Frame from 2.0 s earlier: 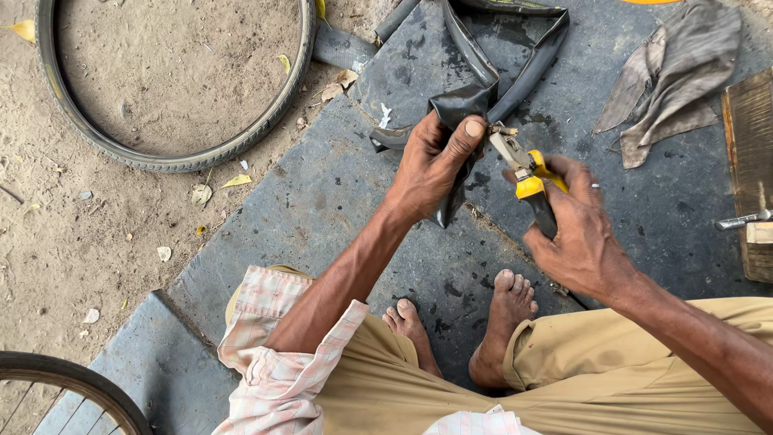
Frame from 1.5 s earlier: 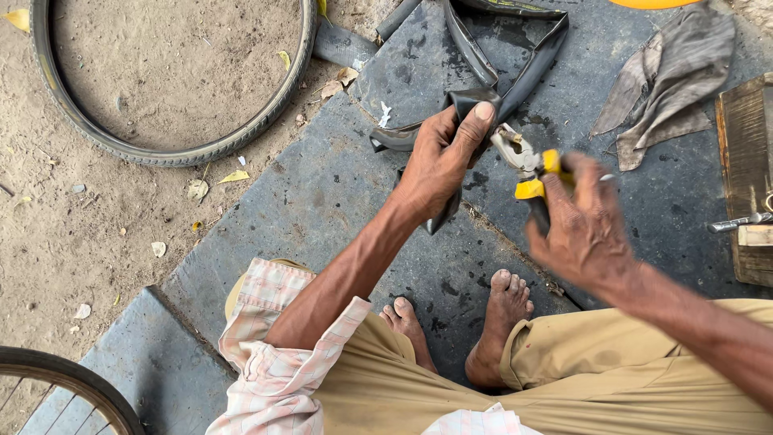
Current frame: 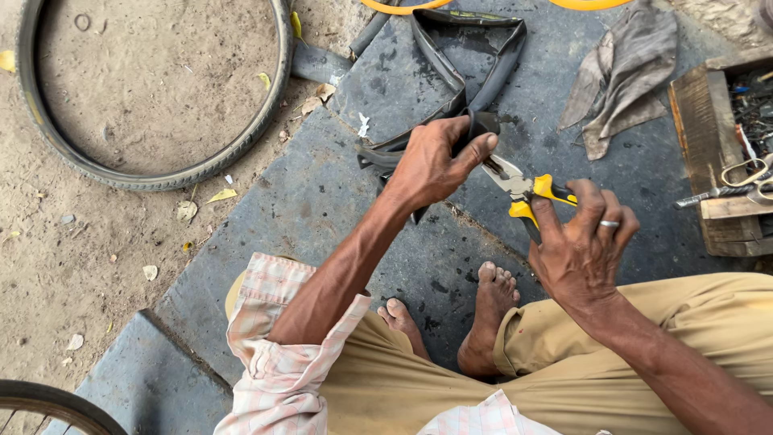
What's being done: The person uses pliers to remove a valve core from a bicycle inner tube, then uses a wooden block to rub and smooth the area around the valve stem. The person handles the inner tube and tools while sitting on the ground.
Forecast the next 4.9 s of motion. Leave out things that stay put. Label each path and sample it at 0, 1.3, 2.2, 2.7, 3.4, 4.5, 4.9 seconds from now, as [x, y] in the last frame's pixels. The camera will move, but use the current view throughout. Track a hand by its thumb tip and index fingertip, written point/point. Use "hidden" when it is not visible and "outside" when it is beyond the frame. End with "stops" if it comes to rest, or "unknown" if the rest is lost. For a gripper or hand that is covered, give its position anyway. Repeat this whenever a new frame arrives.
black bicycle inner tube: [473, 115] [484, 138] [487, 140] [486, 144] [478, 128] [484, 147] [466, 134]
yellow and black pliers: [527, 193] [514, 229] [515, 237] [517, 236] [522, 240] [514, 236] [515, 207]
left hand: [495, 140]/[481, 152] [492, 170]/[486, 175] [490, 166]/[495, 170] [493, 172]/[495, 172] [487, 148]/[474, 162] [488, 174]/[501, 163] [477, 153]/[464, 167]
right hand: [553, 231]/[567, 202] [554, 278]/[517, 265] [559, 289]/[516, 269] [552, 284]/[529, 279] [524, 282]/[510, 255] [559, 285]/[529, 275] [532, 255]/[535, 218]

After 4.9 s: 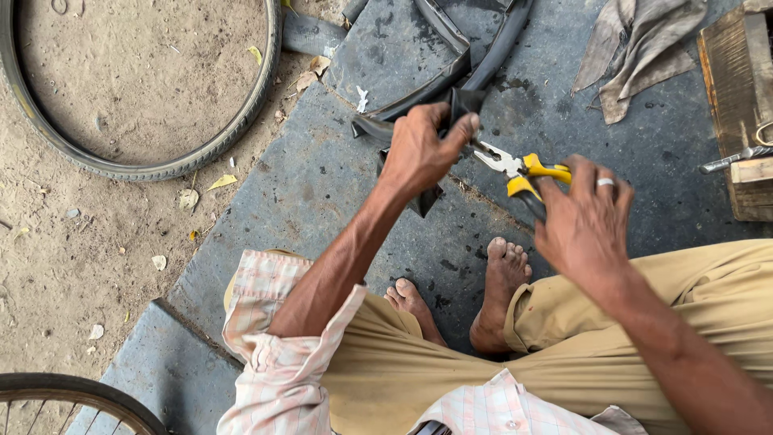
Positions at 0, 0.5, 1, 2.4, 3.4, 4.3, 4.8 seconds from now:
black bicycle inner tube: [463, 99] [457, 93] [453, 108] [480, 85] [461, 86] [431, 50] [437, 56]
yellow and black pliers: [523, 173] [498, 145] [492, 148] [492, 148] [492, 148] [552, 61] [514, 152]
left hand: [475, 120]/[463, 136] [460, 111]/[469, 130] [464, 123]/[471, 124] [493, 113]/[486, 127] [472, 103]/[474, 123] [430, 63]/[450, 74] [448, 75]/[468, 73]
right hand: [542, 224]/[544, 184] [515, 107]/[515, 122] [481, 116]/[482, 140] [515, 99]/[505, 143] [512, 110]/[503, 111] [549, 85]/[552, 86] [519, 213]/[505, 175]

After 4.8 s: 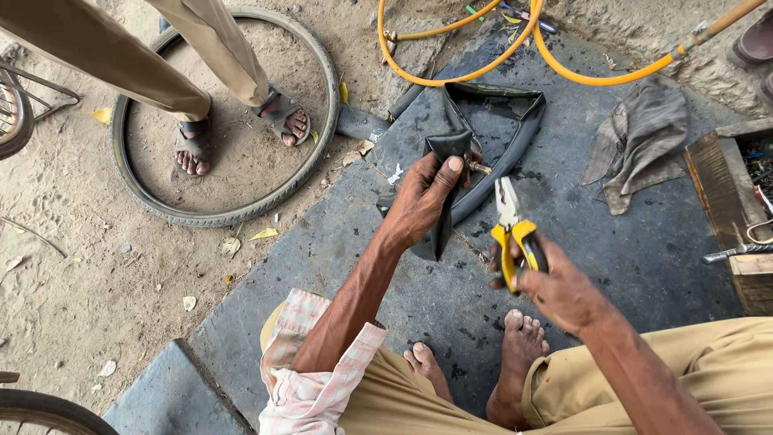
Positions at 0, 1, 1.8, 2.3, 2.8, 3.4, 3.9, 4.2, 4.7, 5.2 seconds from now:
black bicycle inner tube: [453, 147] [478, 169] [486, 176] [479, 167] [485, 176] [472, 169] [463, 167] [419, 148] [412, 139] [430, 146]
yellow and black pliers: [512, 227] [504, 245] [505, 247] [499, 248] [501, 245] [495, 249] [483, 248] [485, 210] [497, 181] [482, 207]
left hand: [460, 161]/[476, 162] [475, 189]/[470, 198] [478, 193]/[477, 198] [472, 176]/[461, 191] [475, 189]/[465, 202] [465, 184]/[454, 193] [455, 178]/[453, 185] [417, 158]/[422, 174] [412, 149]/[427, 151] [429, 163]/[433, 164]
right hand: [516, 282]/[505, 248] [512, 289]/[506, 272] [527, 289]/[501, 281] [529, 293]/[496, 278] [535, 289]/[507, 281] [524, 294]/[492, 273] [521, 290]/[488, 282] [516, 254]/[477, 235] [546, 219]/[509, 213] [534, 235]/[495, 235]

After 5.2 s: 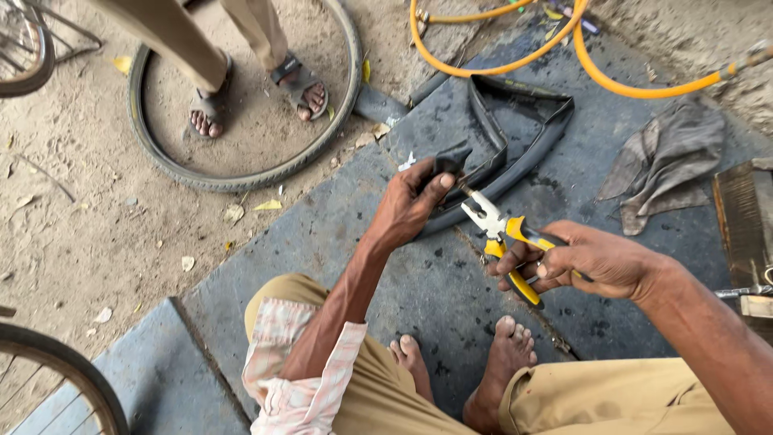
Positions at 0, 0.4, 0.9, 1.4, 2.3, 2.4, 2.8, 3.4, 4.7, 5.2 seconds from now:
black bicycle inner tube: [457, 157] [468, 164] [461, 154] [470, 168] [469, 170] [472, 171] [477, 174] [476, 172] [464, 166] [467, 165]
yellow and black pliers: [501, 233] [507, 225] [511, 197] [500, 235] [502, 245] [505, 241] [520, 223] [508, 241] [515, 209] [576, 231]
left hand: [452, 176]/[456, 175] [464, 188]/[468, 181] [462, 175]/[455, 183] [467, 190]/[470, 182] [464, 191]/[469, 184] [465, 195]/[472, 186] [474, 193]/[464, 194] [469, 198]/[472, 192] [466, 183]/[456, 186] [466, 180]/[475, 190]
right hand: [550, 271]/[509, 261] [547, 267]/[515, 260] [522, 253]/[522, 209] [547, 277]/[507, 267] [545, 287]/[505, 274] [549, 280]/[512, 272] [545, 259]/[540, 235] [549, 280]/[509, 272] [539, 253]/[533, 221] [514, 219]/[518, 227]

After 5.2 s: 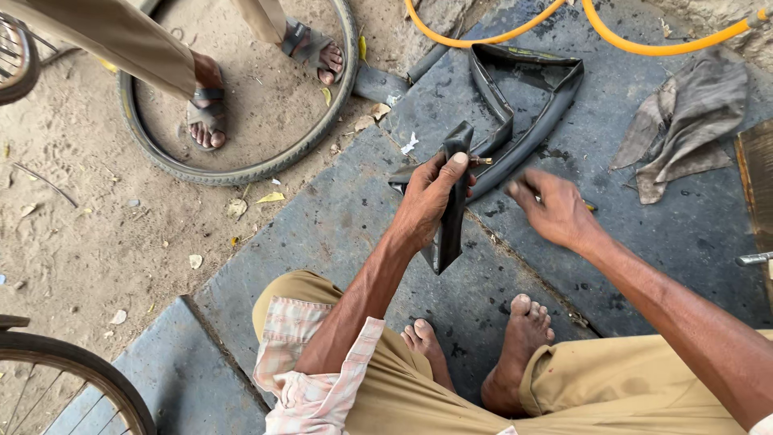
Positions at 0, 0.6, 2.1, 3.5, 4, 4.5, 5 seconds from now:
black bicycle inner tube: [459, 143] [470, 153] [476, 158] [476, 160] stops
left hand: [459, 159]/[471, 168] [473, 167]/[468, 187] [483, 171]/[481, 177] stops
right hand: [515, 193]/[520, 200] [487, 189]/[497, 167] [502, 190]/[503, 169] [490, 199]/[496, 179] [497, 194]/[496, 186] [499, 198]/[504, 177] [497, 194]/[502, 177]

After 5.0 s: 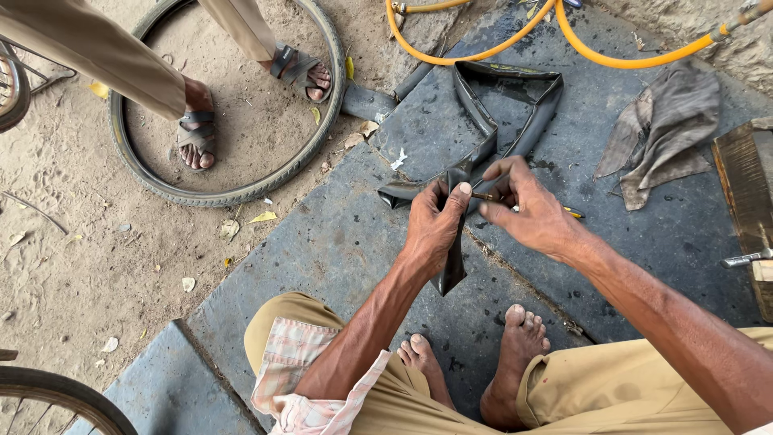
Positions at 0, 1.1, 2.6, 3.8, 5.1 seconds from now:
black bicycle inner tube: [459, 176] [461, 177] [472, 160] [466, 162] [444, 155]
yellow and black pliers: [568, 213] [568, 213] [568, 213] [568, 213] [531, 215]
left hand: [465, 185]/[467, 193] [469, 187]/[466, 198] [468, 175]/[465, 184] [470, 179]/[465, 186] [444, 165]/[462, 167]
right hand: [485, 205]/[489, 189] [489, 199]/[483, 203] [489, 183]/[482, 209] [491, 197]/[487, 193] [539, 223]/[551, 216]

